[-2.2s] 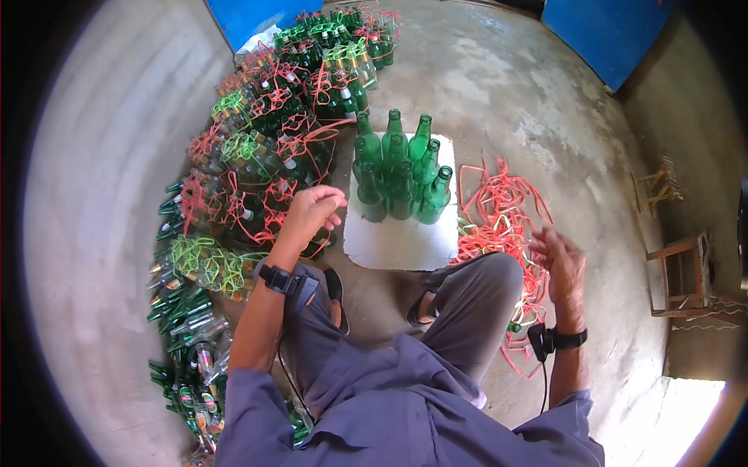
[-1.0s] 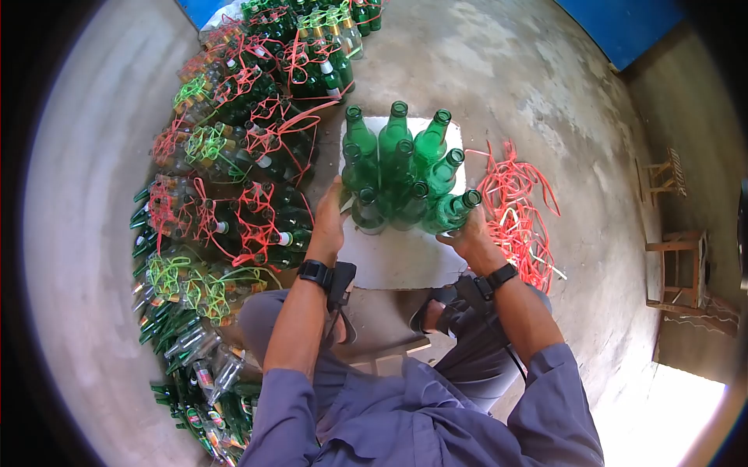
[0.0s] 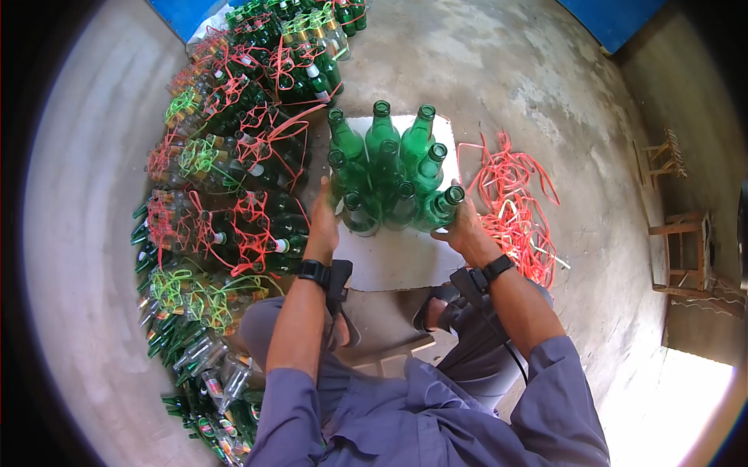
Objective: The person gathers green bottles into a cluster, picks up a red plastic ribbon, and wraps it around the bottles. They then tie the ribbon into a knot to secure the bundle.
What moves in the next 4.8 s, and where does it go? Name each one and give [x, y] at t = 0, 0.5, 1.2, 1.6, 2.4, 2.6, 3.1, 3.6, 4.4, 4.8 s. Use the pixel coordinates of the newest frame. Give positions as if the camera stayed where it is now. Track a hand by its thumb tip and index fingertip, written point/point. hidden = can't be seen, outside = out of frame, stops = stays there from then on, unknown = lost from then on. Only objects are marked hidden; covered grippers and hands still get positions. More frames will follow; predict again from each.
left hand: [323, 180]/[341, 177] [327, 183]/[347, 176] [325, 180]/[345, 176] [326, 183]/[347, 180] [318, 179]/[342, 175] [318, 163]/[340, 161] [320, 140]/[350, 143] [325, 146]/[354, 149] [320, 124]/[351, 130] [358, 114]/[374, 132]

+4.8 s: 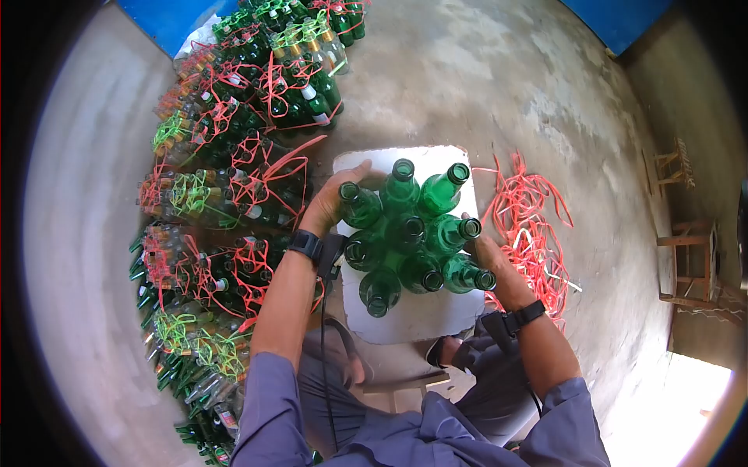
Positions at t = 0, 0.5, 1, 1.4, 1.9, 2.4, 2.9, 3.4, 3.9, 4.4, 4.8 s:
left hand: [368, 161]/[386, 178] [372, 172]/[385, 181] [378, 187]/[388, 182] [373, 176]/[388, 184] [350, 183]/[372, 187] [332, 225]/[356, 219] [350, 288]/[357, 274] [363, 299]/[370, 283] [365, 310]/[366, 299] [292, 362]/[306, 367] [274, 392]/[276, 387]
right hand: [468, 220]/[452, 221] [463, 217]/[445, 222] [464, 217]/[444, 225] [467, 219]/[446, 223] [473, 222]/[446, 235] [479, 247]/[457, 243] [480, 250]/[465, 245] [477, 252]/[463, 249] [538, 254]/[515, 247] [628, 309]/[608, 296] [533, 333]/[524, 334]

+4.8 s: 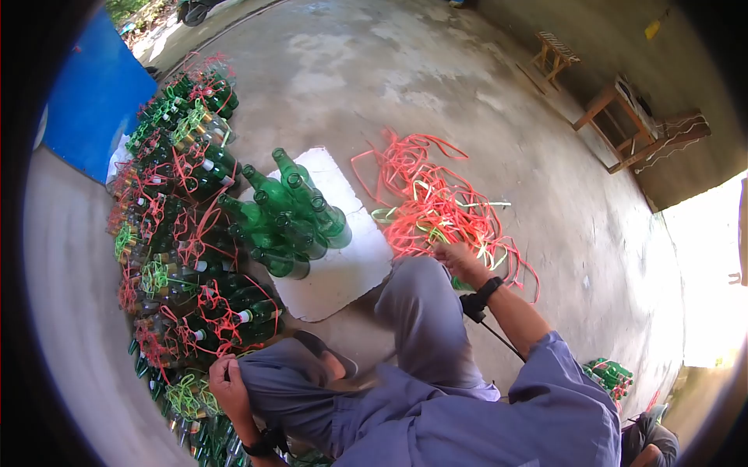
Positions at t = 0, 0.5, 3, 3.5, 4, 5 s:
tangled red plastic ribbon: [430, 237] [428, 248] hidden hidden hidden [390, 275]
right hand: [437, 245]/[435, 253] [429, 262]/[434, 261] unknown

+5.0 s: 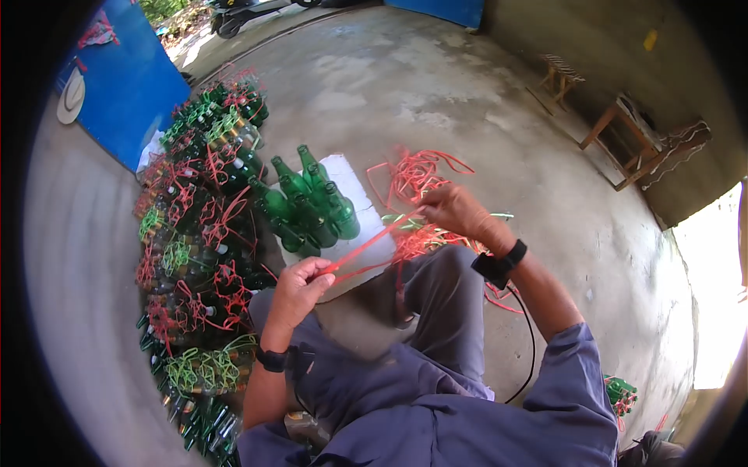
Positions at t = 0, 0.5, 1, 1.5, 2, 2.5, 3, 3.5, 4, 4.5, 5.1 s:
tangled red plastic ribbon: [380, 237] [374, 207] [359, 217] [371, 205] [277, 228] [207, 270] [245, 289] [296, 299] [354, 283] [355, 291] [311, 287]
left hand: [331, 277]/[332, 269] [267, 265]/[270, 260] [254, 271]/[256, 267] [262, 261]/[266, 261] [137, 177]/[158, 169] [61, 252]/[68, 226] [98, 294]/[104, 292] [207, 284]/[214, 279] [341, 287]/[345, 279] [331, 286]/[335, 295] [255, 294]/[260, 294]
right hand: [428, 209]/[423, 206] [482, 159]/[470, 164] [478, 152]/[476, 177] [507, 137]/[486, 140] [384, 239]/[387, 225] [352, 283]/[339, 261] [382, 254]/[378, 251] [361, 247]/[364, 253] [355, 256]/[355, 263] [354, 259]/[352, 267] [373, 245]/[374, 218]

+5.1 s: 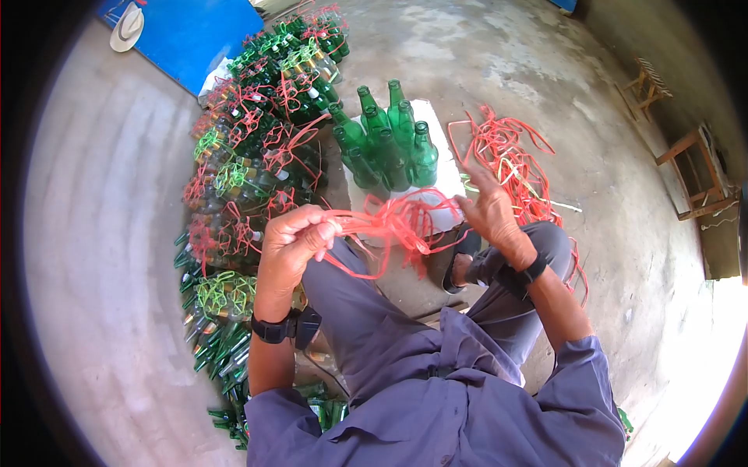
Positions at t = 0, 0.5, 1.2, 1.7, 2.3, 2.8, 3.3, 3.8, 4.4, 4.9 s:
tangled red plastic ribbon: [395, 226] [376, 250] [383, 216] [381, 213] [371, 231] [360, 246] [361, 248] [385, 215] [384, 237] [345, 245]
left hand: [327, 222]/[332, 224] [324, 215]/[331, 224] [265, 212]/[275, 217] [239, 218]/[247, 220] [304, 213]/[313, 218] [298, 217]/[308, 223] [287, 209]/[296, 215] [225, 208]/[236, 210] [224, 220]/[228, 209] [211, 226]/[214, 215]
right hand: [459, 197]/[466, 170] [397, 247]/[392, 236] [498, 182]/[487, 184] [588, 163]/[584, 160] [443, 201]/[436, 186] [383, 249]/[381, 242] [381, 259]/[405, 255] [483, 195]/[483, 197] [494, 199]/[506, 191] [358, 249]/[360, 243]

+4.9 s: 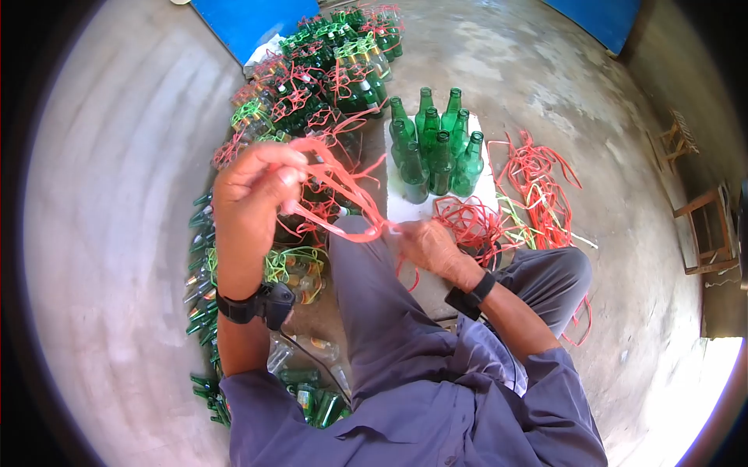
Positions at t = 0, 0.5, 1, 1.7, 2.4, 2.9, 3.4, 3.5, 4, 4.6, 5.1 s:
tangled red plastic ribbon: [403, 226] [407, 176] [402, 184] [425, 245] [436, 259] [435, 228] [369, 215] [363, 214] [297, 216] [283, 206] [300, 177]
left hand: [290, 172]/[297, 162] [243, 177]/[245, 168] [253, 186]/[252, 177] [425, 230]/[426, 231] [406, 245]/[411, 249] [322, 212]/[332, 217] [267, 190]/[277, 190] [262, 186]/[272, 187] [228, 189]/[237, 187] [221, 166]/[233, 165] [227, 134]/[241, 130]
right hand: [402, 237]/[403, 232] [493, 188]/[491, 192] [497, 187]/[496, 191] [433, 215]/[433, 215] [452, 249]/[453, 245] [502, 219]/[499, 227] [561, 198]/[559, 202] [580, 193]/[578, 195] [618, 193]/[616, 194] [596, 193]/[594, 195] [594, 203]/[590, 202]

